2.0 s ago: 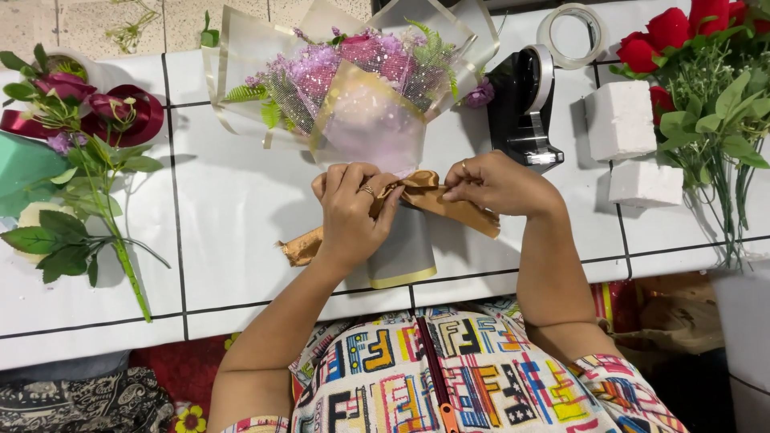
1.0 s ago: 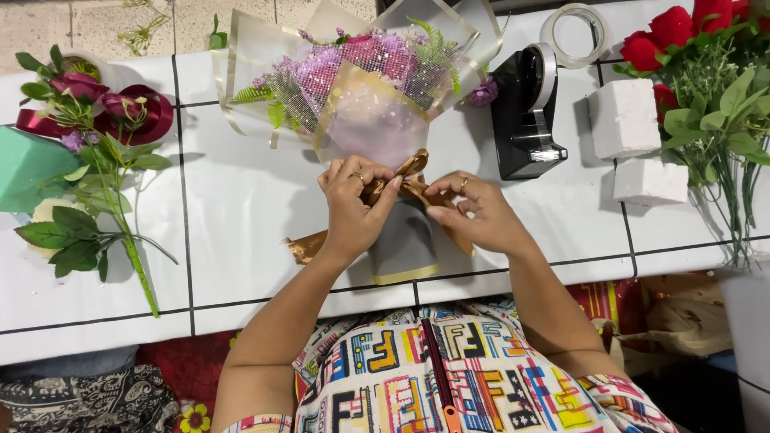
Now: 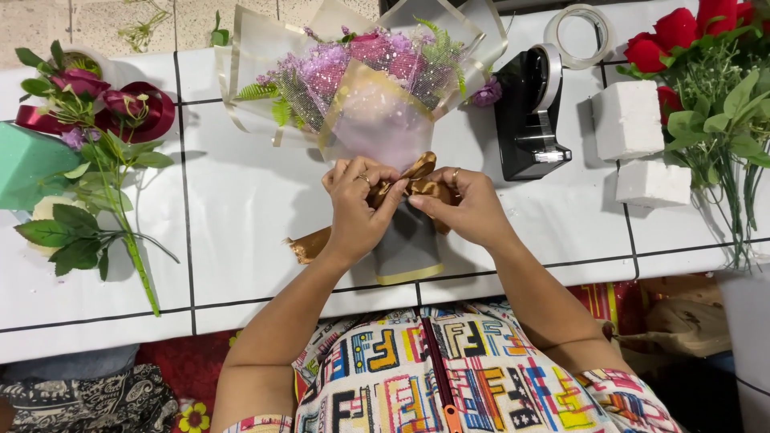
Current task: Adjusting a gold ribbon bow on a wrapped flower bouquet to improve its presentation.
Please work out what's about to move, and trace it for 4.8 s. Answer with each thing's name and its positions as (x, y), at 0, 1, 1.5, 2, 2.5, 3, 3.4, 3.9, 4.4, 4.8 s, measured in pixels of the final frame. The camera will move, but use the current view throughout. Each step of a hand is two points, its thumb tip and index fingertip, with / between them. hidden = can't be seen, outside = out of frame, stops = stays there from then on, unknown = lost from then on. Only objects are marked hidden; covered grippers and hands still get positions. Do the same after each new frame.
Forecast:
left hand: (405, 181)/(396, 183) (405, 182)/(400, 184) (406, 180)/(401, 182) (405, 180)/(400, 182) (415, 200)/(404, 184) (385, 191)/(374, 202) (384, 187)/(375, 195) (368, 191)/(357, 201) (366, 190)/(353, 207) (349, 176)/(352, 208)
right hand: (415, 207)/(421, 197) (434, 204)/(433, 221) (450, 193)/(440, 185) (425, 215)/(435, 217) (456, 178)/(453, 171) (413, 184)/(424, 178) (412, 194)/(416, 178) (425, 183)/(431, 178) (427, 171)/(427, 178) (443, 145)/(438, 171)

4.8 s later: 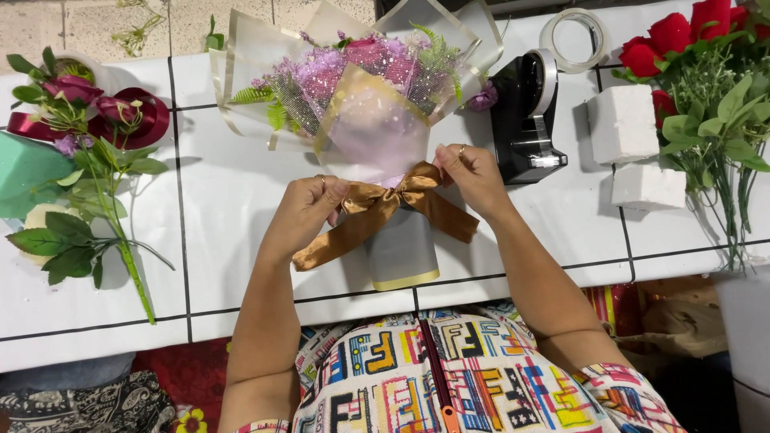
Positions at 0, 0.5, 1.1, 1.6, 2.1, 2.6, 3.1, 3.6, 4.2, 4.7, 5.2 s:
wrapped flower bouquet: (373, 129) (373, 129) (373, 129) (373, 129) (373, 129) (373, 129) (373, 129) (373, 129) (373, 129) (370, 123) (376, 107)
left hand: (343, 177)/(347, 210) (358, 175)/(341, 207) (323, 161)/(335, 177) (396, 234)/(393, 214) (332, 185)/(339, 173) (359, 179)/(350, 201) (340, 173)/(344, 209) (351, 176)/(350, 206) (348, 178)/(342, 211) (322, 162)/(332, 193) (320, 166)/(341, 144)
right hand: (438, 146)/(433, 172) (421, 169)/(433, 181) (439, 156)/(434, 160) (427, 199)/(415, 202) (441, 166)/(439, 161) (419, 174)/(432, 174) (430, 166)/(433, 168) (417, 172)/(435, 191) (420, 173)/(436, 192) (410, 154)/(408, 150) (407, 173)/(417, 125)

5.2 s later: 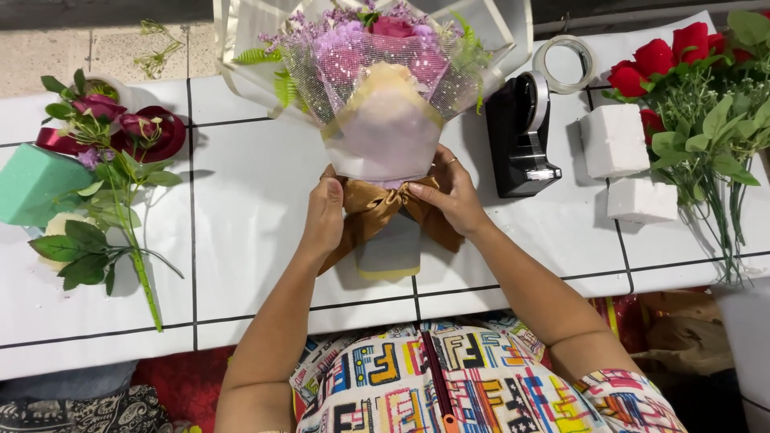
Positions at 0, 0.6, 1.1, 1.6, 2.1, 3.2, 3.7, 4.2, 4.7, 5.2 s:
wrapped flower bouquet: (380, 125) (375, 127) (368, 126) (367, 124) (371, 122) (361, 124) (356, 124) (358, 125) stops
gold ribbon bow: (393, 196) (393, 203) (389, 202) (390, 203) (390, 201) (381, 200) (377, 199) (378, 198) (379, 194) (380, 191)
left hand: (328, 180)/(347, 161) (399, 229)/(371, 185) (397, 216)/(369, 179) (395, 210)/(358, 172) (391, 211)/(357, 175) (383, 210)/(352, 180) (378, 210)/(345, 175) (382, 220)/(348, 177) (383, 210)/(350, 172) (389, 198)/(358, 183)
right hand: (409, 188)/(418, 143) (410, 195)/(423, 138) (416, 149)/(434, 113) (377, 100)/(394, 102) (394, 92)/(404, 97) (411, 119)/(422, 116) (424, 103)/(425, 109) (422, 145)/(420, 138) (420, 158)/(412, 145) (411, 169)/(405, 152)

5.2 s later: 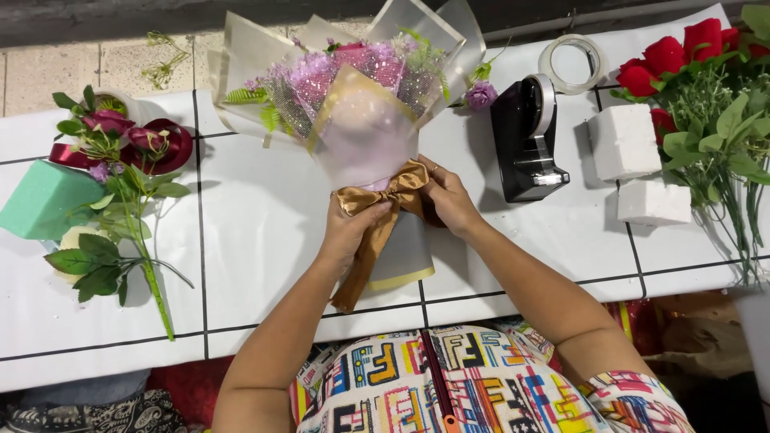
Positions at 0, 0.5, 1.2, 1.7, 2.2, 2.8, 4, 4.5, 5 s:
wrapped flower bouquet: (365, 135) (367, 151) stops
gold ribbon bow: (386, 196) (393, 212) stops
left hand: (396, 204)/(364, 189) (359, 220)/(349, 238) (295, 108)/(279, 84) (276, 124)/(255, 96) (290, 129)/(276, 139) (277, 106)/(259, 88) (300, 79)/(296, 64) (291, 78)/(285, 62) (260, 79)/(264, 68)
right hand: (418, 173)/(412, 155) (431, 174)/(418, 171) (446, 84)/(446, 65) (447, 86)/(455, 56) (448, 88)/(449, 64) (451, 77)/(450, 58) (418, 85)/(411, 62) (444, 66)/(444, 53) (465, 56)/(462, 43)

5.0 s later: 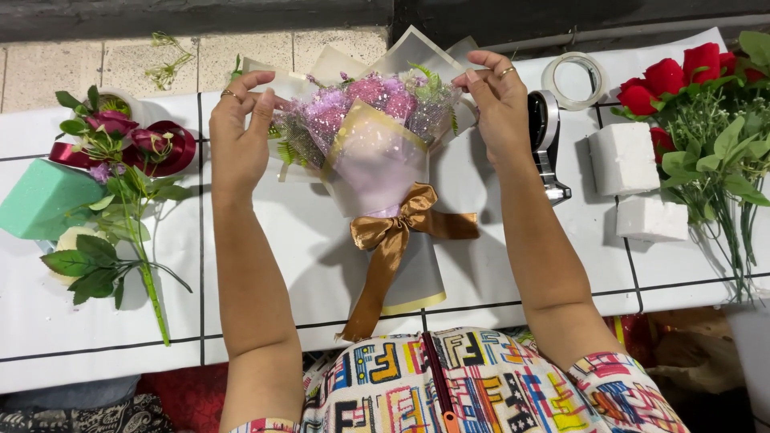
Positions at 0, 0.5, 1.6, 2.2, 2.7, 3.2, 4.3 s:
left hand: (270, 90)/(274, 79) (265, 108)/(262, 103) (292, 137)/(234, 81) (304, 148)/(245, 83) (303, 154)/(253, 88) (279, 131)/(243, 79) (292, 114)/(284, 85)
right hand: (471, 73)/(469, 60) (462, 87)/(465, 70) (443, 120)/(450, 83) (435, 149)/(439, 81) (440, 143)/(446, 75) (453, 120)/(467, 63) (460, 87)/(461, 67)

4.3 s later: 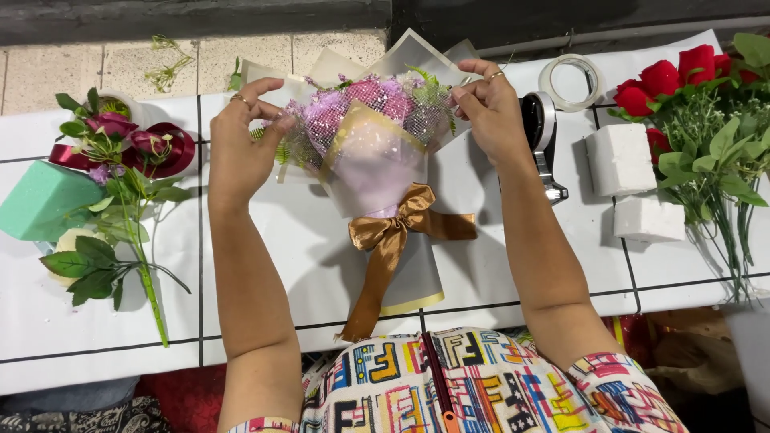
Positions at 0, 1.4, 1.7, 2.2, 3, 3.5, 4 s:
wrapped flower bouquet: (374, 161) (374, 161) (374, 161) (374, 161) (377, 155) (386, 177) (386, 177)
gold ribbon bow: (397, 220) (397, 220) (397, 220) (397, 220) (399, 215) (399, 244) (401, 248)
left hand: (291, 116)/(283, 87) (285, 98)/(273, 71) (281, 91)/(265, 66) (302, 150)/(289, 120) (356, 191)/(342, 191) (359, 212)/(342, 238) (381, 254)/(370, 249)
right hand: (458, 89)/(459, 69) (467, 75)/(465, 60) (461, 76)/(469, 55) (445, 91)/(457, 71) (426, 168)/(419, 184) (434, 183)/(455, 212) (416, 225)/(422, 215)

